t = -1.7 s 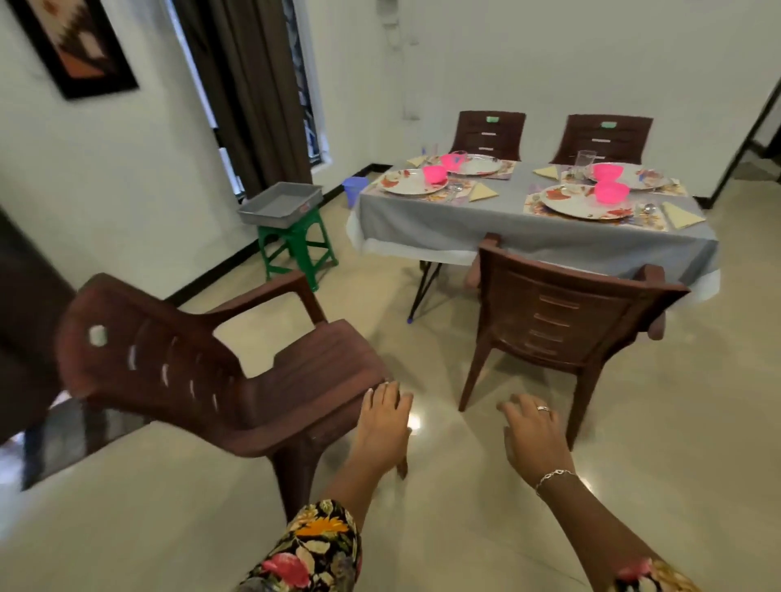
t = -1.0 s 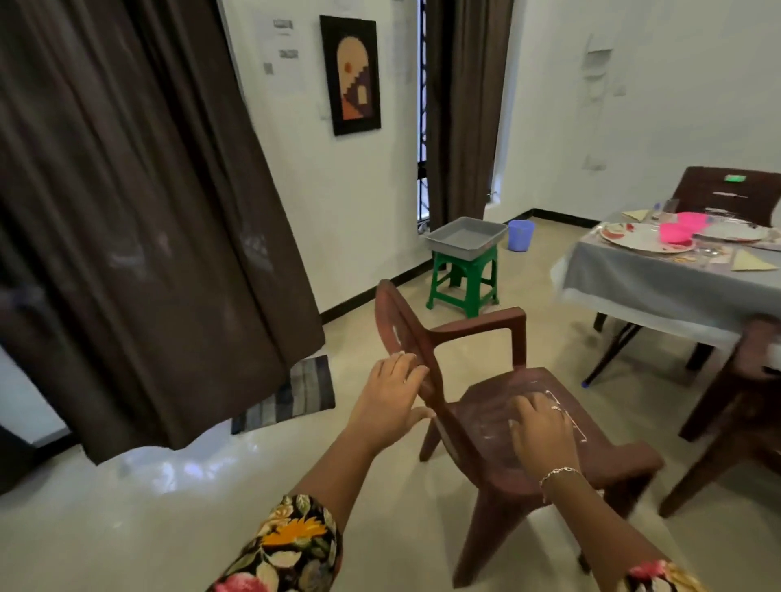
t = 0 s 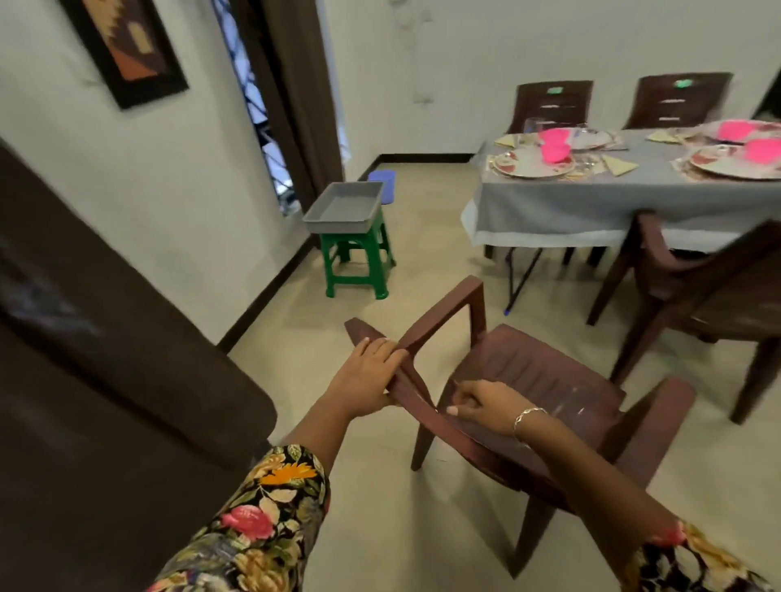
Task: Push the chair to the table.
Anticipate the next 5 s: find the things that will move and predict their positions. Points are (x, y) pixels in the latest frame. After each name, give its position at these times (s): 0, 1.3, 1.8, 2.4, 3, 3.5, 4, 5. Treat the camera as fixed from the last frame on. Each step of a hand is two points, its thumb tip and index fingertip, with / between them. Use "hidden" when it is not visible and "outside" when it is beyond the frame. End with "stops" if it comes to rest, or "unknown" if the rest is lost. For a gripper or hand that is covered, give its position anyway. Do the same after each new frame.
brown plastic armchair: (512, 421) (482, 394) (502, 369) (522, 333) (525, 291) (526, 274) (529, 268) (530, 265)
left hand: (403, 395)/(408, 348) (407, 393)/(411, 391) (454, 355)/(455, 352) (485, 304)/(484, 306) (495, 251)/(494, 253) (502, 229)/(501, 231) (509, 221)/(508, 224) (509, 223)/(510, 224)
right hand: (446, 408)/(454, 407) (526, 441)/(507, 427) (590, 381)/(572, 379) (610, 318)/(594, 319) (598, 258)/(585, 260) (596, 237)/(583, 241) (601, 228)/(586, 231) (601, 228)/(595, 239)

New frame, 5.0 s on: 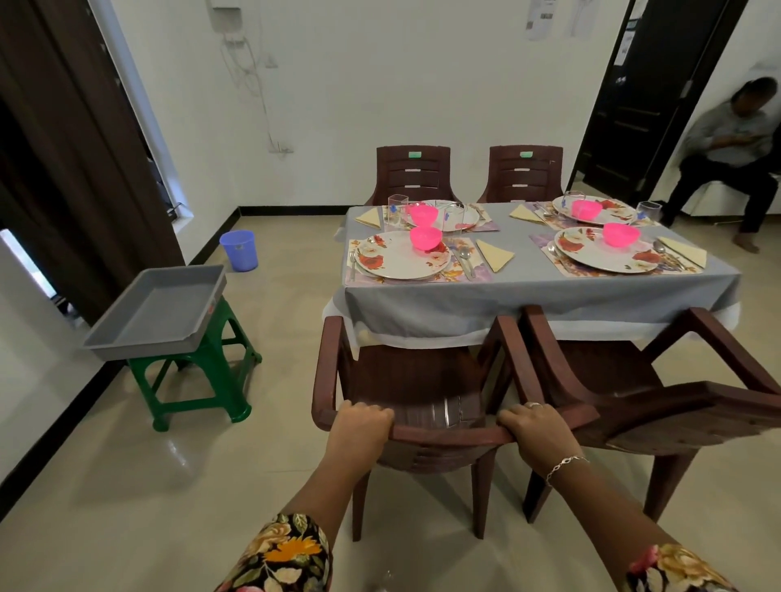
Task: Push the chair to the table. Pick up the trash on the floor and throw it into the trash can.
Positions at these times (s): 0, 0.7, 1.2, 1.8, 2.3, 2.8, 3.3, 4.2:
left hand: (379, 421)/(382, 417) (382, 543)/(403, 480) outside outside outside outside outside outside
right hand: (519, 431)/(512, 442) outside/(564, 535) outside outside outside outside outside outside

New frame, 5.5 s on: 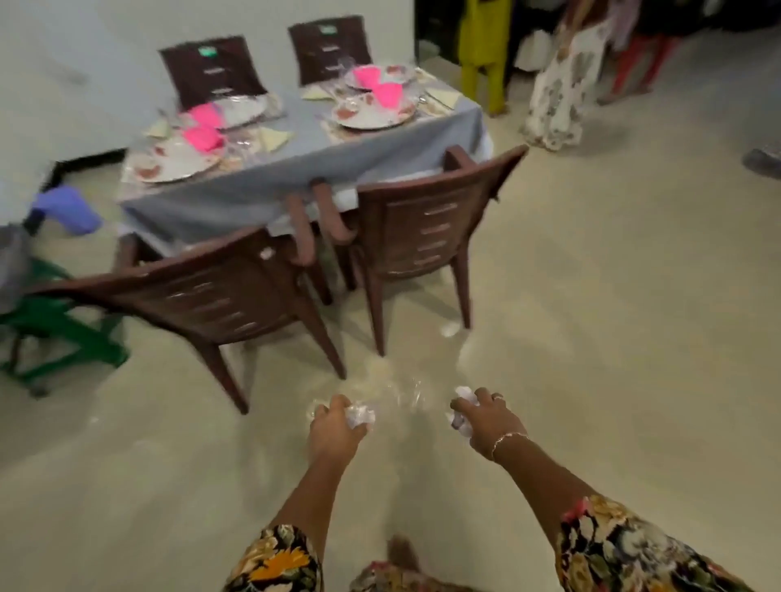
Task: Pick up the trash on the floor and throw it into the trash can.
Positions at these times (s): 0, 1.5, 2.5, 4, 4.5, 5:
clear plastic wrapper with white and red label: (366, 409) outside outside (32, 162) (21, 167) (48, 187)
crumpled paper ball: (463, 410) outside (32, 234) (68, 139) (55, 145) (70, 165)
left hand: (366, 424)/(349, 408) outside outside (3, 130)/outside outside (14, 150)/(14, 156)
right hand: (472, 425)/(452, 400) outside outside (44, 120)/(37, 117) (29, 120)/(21, 120) (38, 140)/(34, 141)

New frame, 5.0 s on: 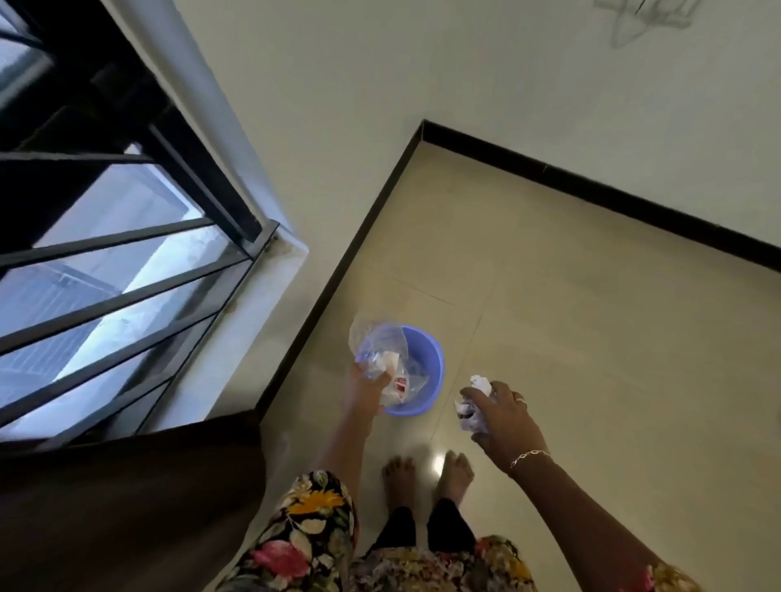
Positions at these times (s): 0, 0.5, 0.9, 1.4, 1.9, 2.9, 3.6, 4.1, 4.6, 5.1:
crumpled paper ball: (473, 404) (439, 387) (411, 369) (411, 369) hidden hidden hidden hidden hidden hidden
left hand: (392, 372)/(378, 369) (386, 390)/(362, 377) (399, 387)/(377, 371) (554, 398)/(524, 375) outside outside outside outside outside outside
right hand: (476, 430)/(461, 389) (430, 403)/(426, 360) (448, 384)/(458, 331) (638, 472)/(668, 424) outside outside outside outside outside outside

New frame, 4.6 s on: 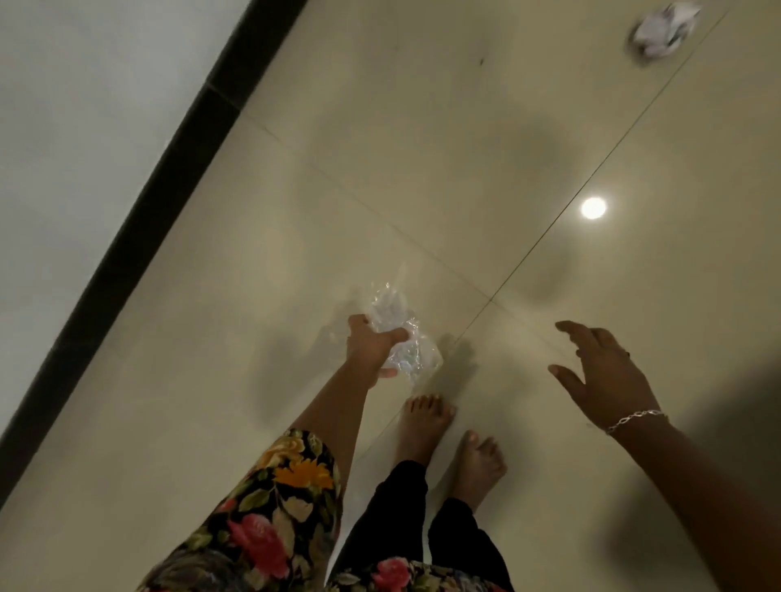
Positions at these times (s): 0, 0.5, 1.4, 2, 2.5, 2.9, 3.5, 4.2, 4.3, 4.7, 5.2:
clear plastic bag: (400, 334) (505, 140) outside outside hidden hidden hidden hidden hidden outside outside
crumpled paper ball: (665, 30) (665, 30) (673, 27) (730, 38) outside hidden hidden outside outside outside outside
left hand: (411, 332)/(374, 319) (531, 116)/(462, 120) outside outside unknown
right hand: (550, 371)/(556, 327) (707, 208)/(708, 155) (694, 13)/outside outside unknown

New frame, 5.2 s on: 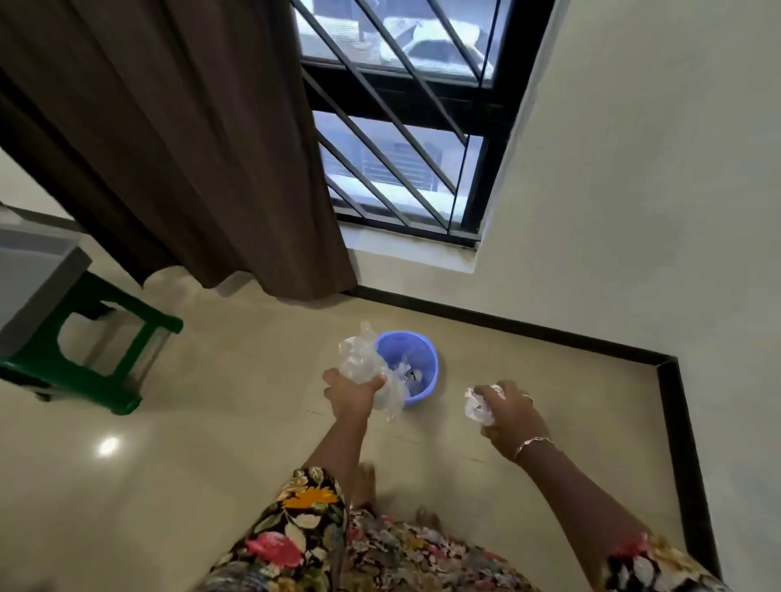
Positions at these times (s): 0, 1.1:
clear plastic bag: (371, 370) (391, 325)
crumpled paper ball: (481, 405) (427, 325)
left hand: (386, 377)/(343, 375) (380, 334)/(364, 318)
right hand: (484, 425)/(472, 386) (427, 336)/(430, 315)

